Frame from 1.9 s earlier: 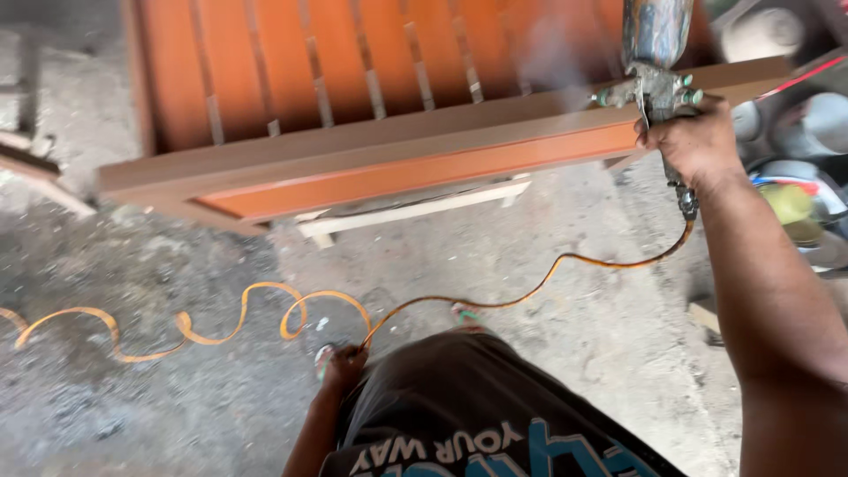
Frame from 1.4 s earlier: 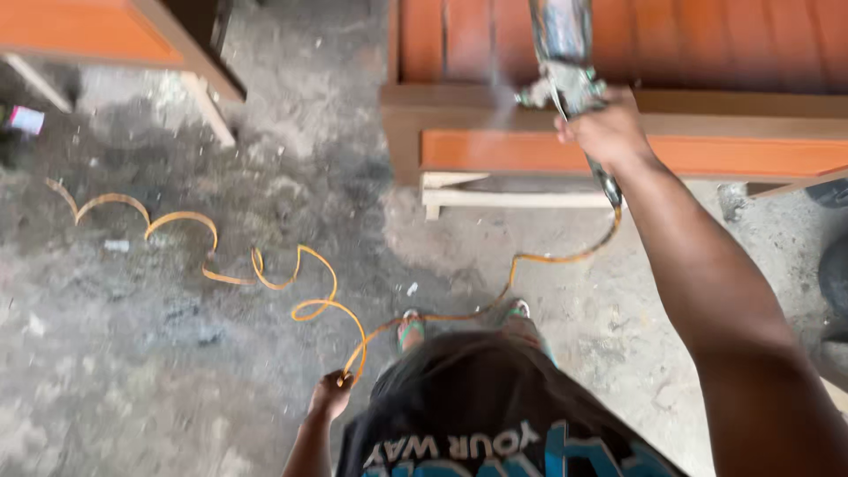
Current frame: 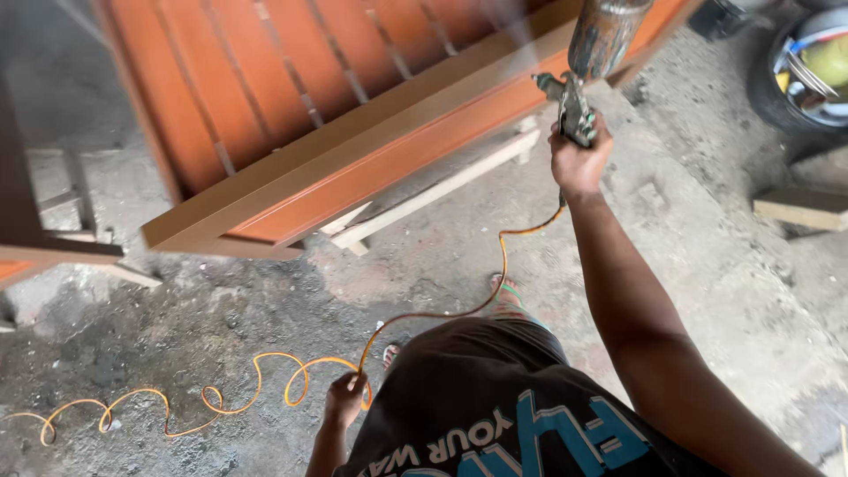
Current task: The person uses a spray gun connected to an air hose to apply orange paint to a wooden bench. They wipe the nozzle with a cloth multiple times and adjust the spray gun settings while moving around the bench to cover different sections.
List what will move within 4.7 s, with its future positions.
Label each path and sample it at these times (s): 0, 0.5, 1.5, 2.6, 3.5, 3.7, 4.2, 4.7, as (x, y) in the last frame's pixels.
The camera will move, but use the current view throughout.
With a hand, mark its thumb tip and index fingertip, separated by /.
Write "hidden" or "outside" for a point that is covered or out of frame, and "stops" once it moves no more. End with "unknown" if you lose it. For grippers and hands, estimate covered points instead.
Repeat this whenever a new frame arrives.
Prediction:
left hand: (366, 371)/(366, 373) (461, 332)/(449, 321) (405, 388)/(389, 372) outside (614, 328)/(636, 293) (627, 306)/(634, 283) (678, 311)/(674, 299) (728, 300)/(724, 276)
right hand: (559, 128)/(567, 119) (777, 43)/(778, 28) (538, 159)/(539, 141) (264, 280)/(254, 263) (576, 316)/(568, 294) (599, 324)/(593, 300) (616, 337)/(602, 326) (642, 326)/(639, 307)

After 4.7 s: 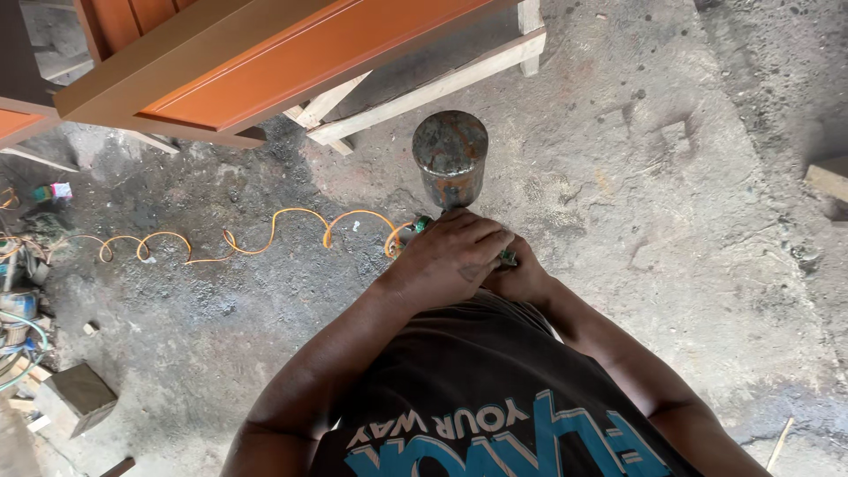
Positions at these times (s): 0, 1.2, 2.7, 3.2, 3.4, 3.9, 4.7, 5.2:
left hand: (499, 261)/(508, 236) (550, 264)/(541, 253) (599, 188)/(638, 181) (564, 202)/(600, 188) (559, 208)/(603, 201) (550, 223)/(601, 201) (484, 232)/(485, 203) (456, 222)/(455, 190)
right hand: (467, 271)/(469, 252) (512, 255)/(508, 241) (529, 181)/(510, 159) (525, 196)/(506, 173) (535, 200)/(514, 175) (542, 204)/(512, 182) (571, 228)/(528, 182) (548, 236)/(526, 178)

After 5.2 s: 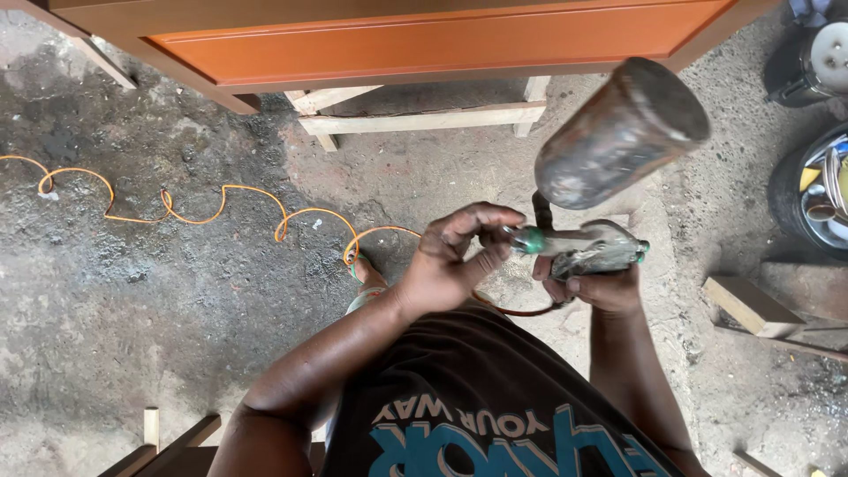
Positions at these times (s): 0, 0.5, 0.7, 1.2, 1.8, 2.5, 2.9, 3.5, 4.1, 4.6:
left hand: (510, 249)/(520, 221) (444, 245)/(430, 222) (467, 306)/(480, 275) (399, 273)/(402, 234) (377, 253)/(388, 239) (327, 225)/(369, 235) (299, 245)/(331, 221) (303, 260)/(309, 223) (312, 237)/(317, 205) (337, 242)/(341, 216)
right hand: (578, 282)/(579, 228) (500, 263)/(491, 242) (459, 252)/(446, 218) (393, 255)/(404, 219) (289, 253)/(276, 243) (261, 204)/(250, 164) (247, 209)/(231, 170) (274, 215)/(295, 190) (321, 200)/(330, 186) (391, 201)/(397, 191)

